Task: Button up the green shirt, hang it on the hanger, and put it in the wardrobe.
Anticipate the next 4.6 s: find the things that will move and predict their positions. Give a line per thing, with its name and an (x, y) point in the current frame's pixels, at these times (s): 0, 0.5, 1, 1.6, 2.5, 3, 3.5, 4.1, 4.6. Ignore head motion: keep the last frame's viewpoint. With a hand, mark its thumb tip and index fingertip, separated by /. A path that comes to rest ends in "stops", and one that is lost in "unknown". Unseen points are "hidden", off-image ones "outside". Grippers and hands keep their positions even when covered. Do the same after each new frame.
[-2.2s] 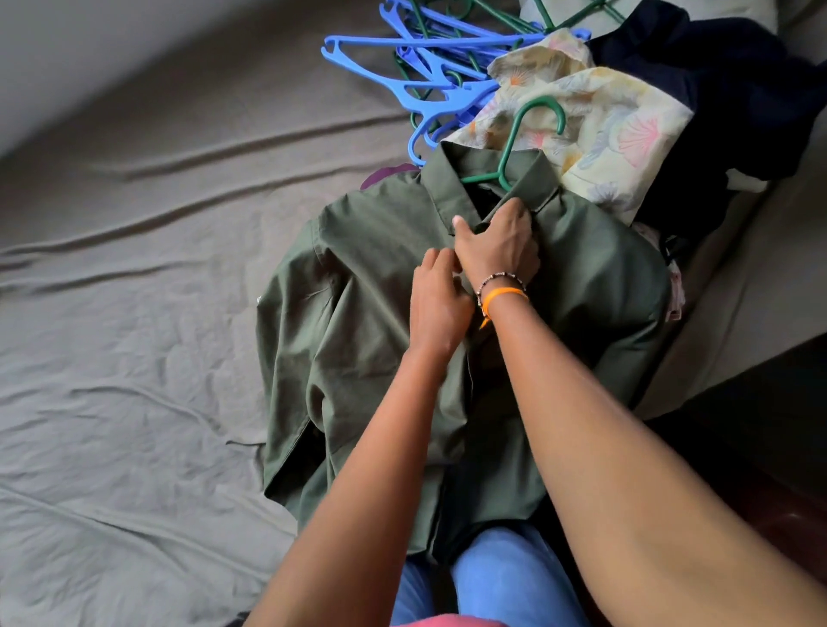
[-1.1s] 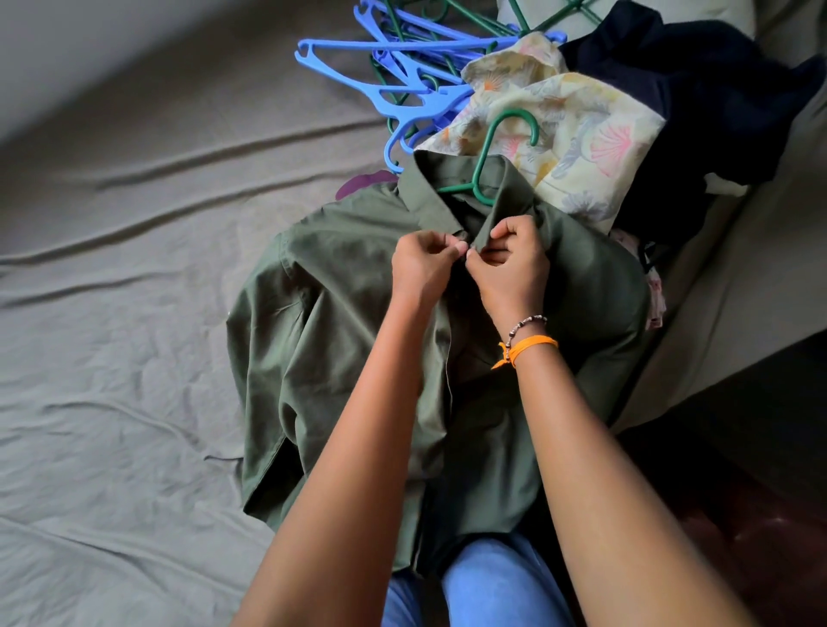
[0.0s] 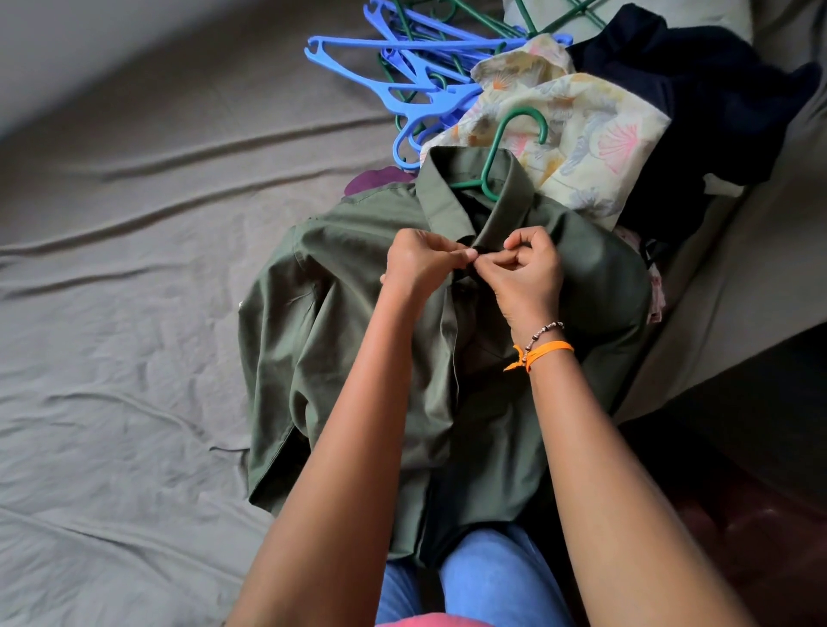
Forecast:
olive green shirt: (452, 356) (451, 348) (443, 369) outside hidden hidden hidden outside (414, 468)
green plastic hanger: (487, 189) (487, 189) (477, 172) hidden hidden hidden hidden hidden (528, 172)
left hand: (487, 254)/(477, 259) (447, 255)/(455, 263) (390, 211)/(386, 199) unknown
right hand: (476, 262)/(509, 248) (515, 192)/(521, 186) (456, 170)/(472, 168) unknown

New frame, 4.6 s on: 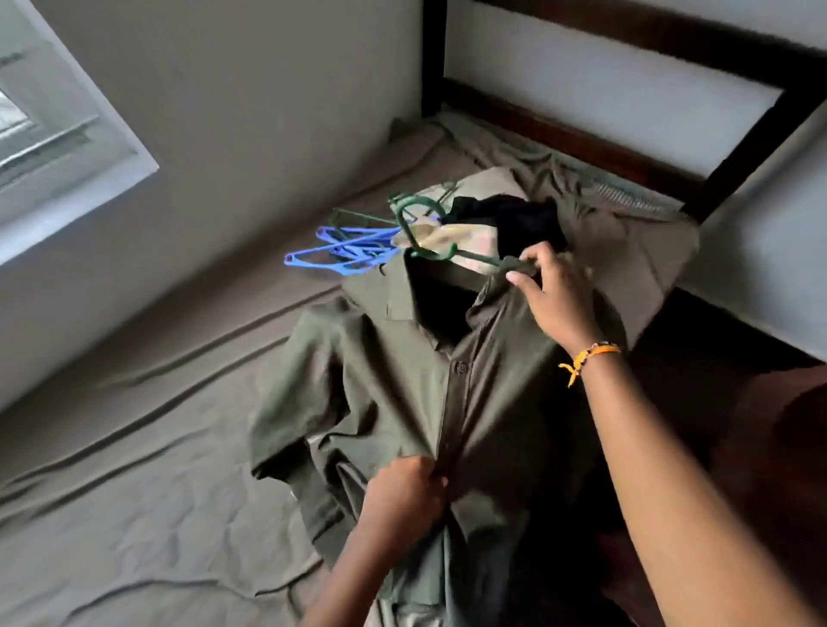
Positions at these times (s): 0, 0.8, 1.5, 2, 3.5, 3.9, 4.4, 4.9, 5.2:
olive green shirt: (439, 427) (445, 417) (455, 420) (449, 418) (445, 424) (460, 424) (454, 420) (451, 426) (451, 431)
green plastic hanger: (434, 255) (469, 319) stops
left hand: (442, 473)/(429, 475) (443, 373)/(444, 368) (455, 355)/(450, 357) (459, 362)/(461, 361) (440, 376)/(447, 372) (472, 365)/(464, 359) (464, 360)/(464, 362) (466, 371)/(463, 373) (470, 376)/(467, 375)
right hand: (508, 273)/(521, 264) (479, 360)/(479, 361) (464, 365)/(471, 368) (460, 367)/(464, 369) (503, 359)/(511, 337) (514, 351)/(503, 331) (474, 371)/(474, 364) (467, 373)/(473, 373) (470, 376)/(478, 384)

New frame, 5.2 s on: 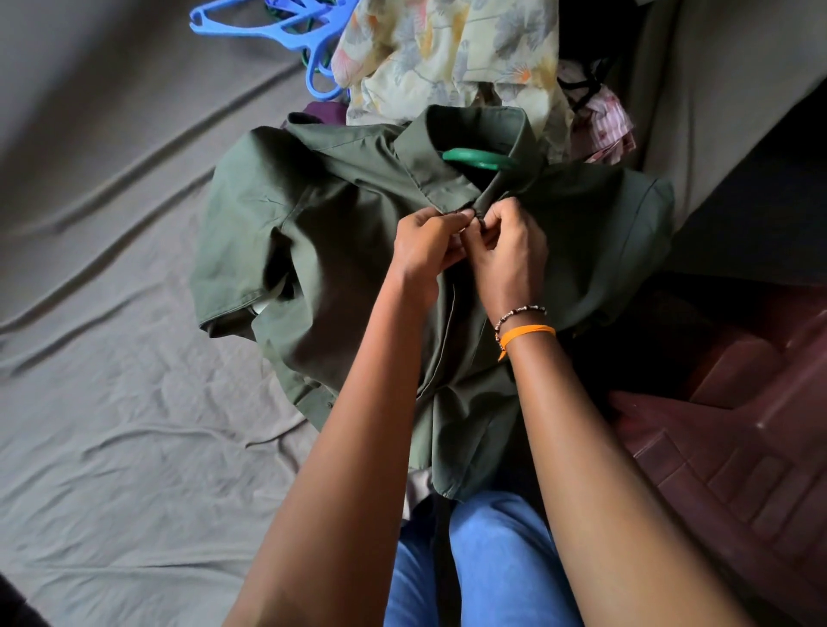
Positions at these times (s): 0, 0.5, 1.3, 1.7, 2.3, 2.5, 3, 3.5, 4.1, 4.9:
olive green shirt: (439, 304) (449, 313) (442, 310) (451, 328) hidden hidden hidden hidden hidden hidden
green plastic hanger: (473, 160) (473, 160) (452, 223) outside hidden hidden hidden hidden hidden hidden
left hand: (472, 221)/(465, 220) (479, 233)/(481, 234) (460, 240)/(460, 224) (490, 216)/(467, 191) unknown
right hand: (472, 220)/(485, 233) (501, 199)/(499, 218) (456, 223)/(432, 191) outside unknown

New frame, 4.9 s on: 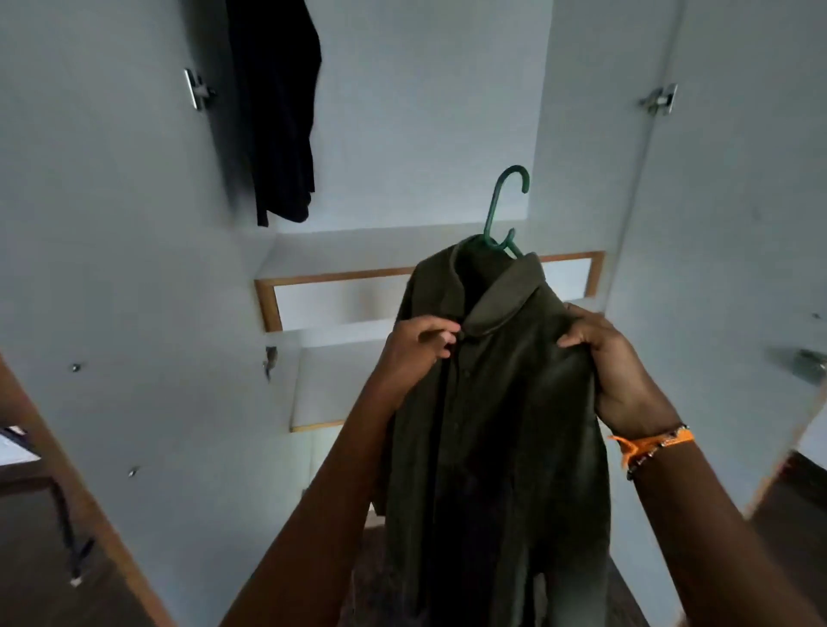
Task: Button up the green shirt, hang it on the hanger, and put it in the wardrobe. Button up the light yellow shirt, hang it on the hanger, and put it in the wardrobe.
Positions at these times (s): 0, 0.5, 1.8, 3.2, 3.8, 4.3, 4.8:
olive green shirt: (498, 446) (436, 151) outside (307, 65) (307, 65) hidden hidden
green plastic hanger: (498, 243) outside outside hidden hidden hidden hidden
left hand: (443, 334)/(460, 329) (366, 123)/(377, 128) outside (303, 121)/(308, 115) (312, 291)/(320, 283) outside unknown
right hand: (556, 341)/(529, 319) (424, 19)/(414, 28) outside (317, 129)/(305, 115) (328, 290)/(312, 289) outside unknown

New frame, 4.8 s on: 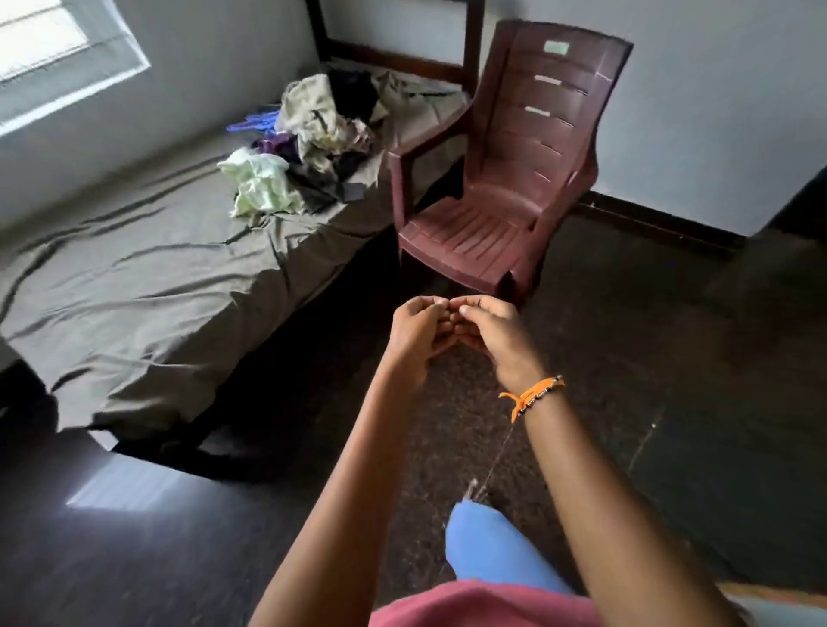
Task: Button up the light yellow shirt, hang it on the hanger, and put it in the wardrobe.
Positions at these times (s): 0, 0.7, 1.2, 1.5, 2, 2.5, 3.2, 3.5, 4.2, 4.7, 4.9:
light yellow shirt: (258, 184) (258, 184) (258, 184) (258, 184) (249, 167) (256, 149) (205, 1) outside outside outside outside
left hand: (442, 307)/(451, 303) (309, 158)/(312, 153) (272, 128)/(271, 122) (263, 143)/(264, 139) (238, 138)/(246, 134) (235, 103)/(243, 97) outside outside outside outside outside
right hand: (462, 311)/(446, 306) (323, 156)/(312, 154) (283, 130)/(275, 133) (271, 150)/(263, 155) (238, 142)/(242, 131) (235, 94)/(230, 90) outside outside outside outside outside

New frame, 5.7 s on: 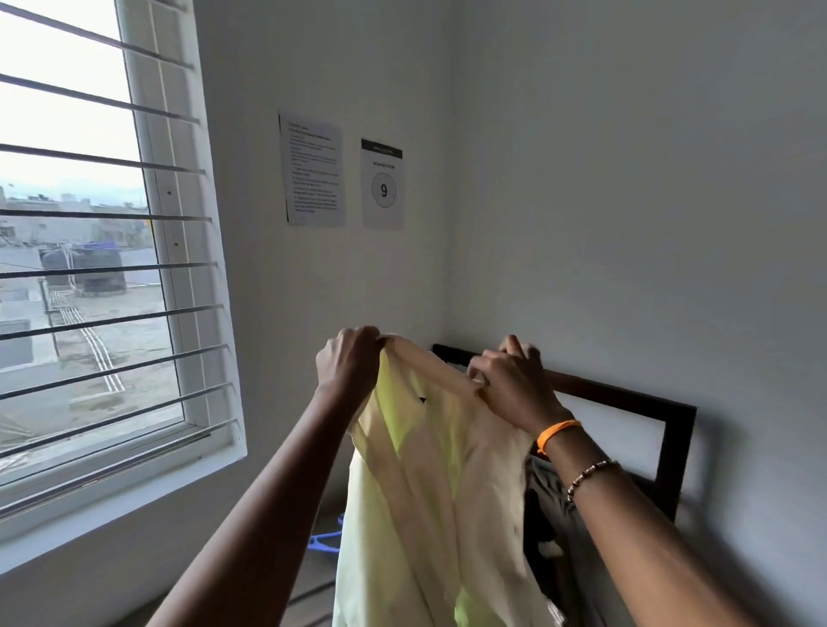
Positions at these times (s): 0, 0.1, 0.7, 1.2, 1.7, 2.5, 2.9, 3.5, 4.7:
light yellow shirt: (439, 491) (436, 476) (397, 448) (411, 395) (432, 516) outside outside outside outside
left hand: (380, 332)/(375, 343) (386, 302)/(377, 311) (307, 290)/(311, 300) (315, 206)/(293, 160) (406, 452)/(385, 402) (406, 626)/(403, 617) outside outside (420, 602)/(403, 574)
right hand: (478, 383)/(474, 382) (472, 372)/(470, 380) (492, 299)/(486, 295) (512, 225)/(504, 203) (450, 415)/(464, 396) (447, 617)/(458, 596) (457, 602)/(456, 606) (430, 618)/(426, 602) (445, 594)/(435, 558)

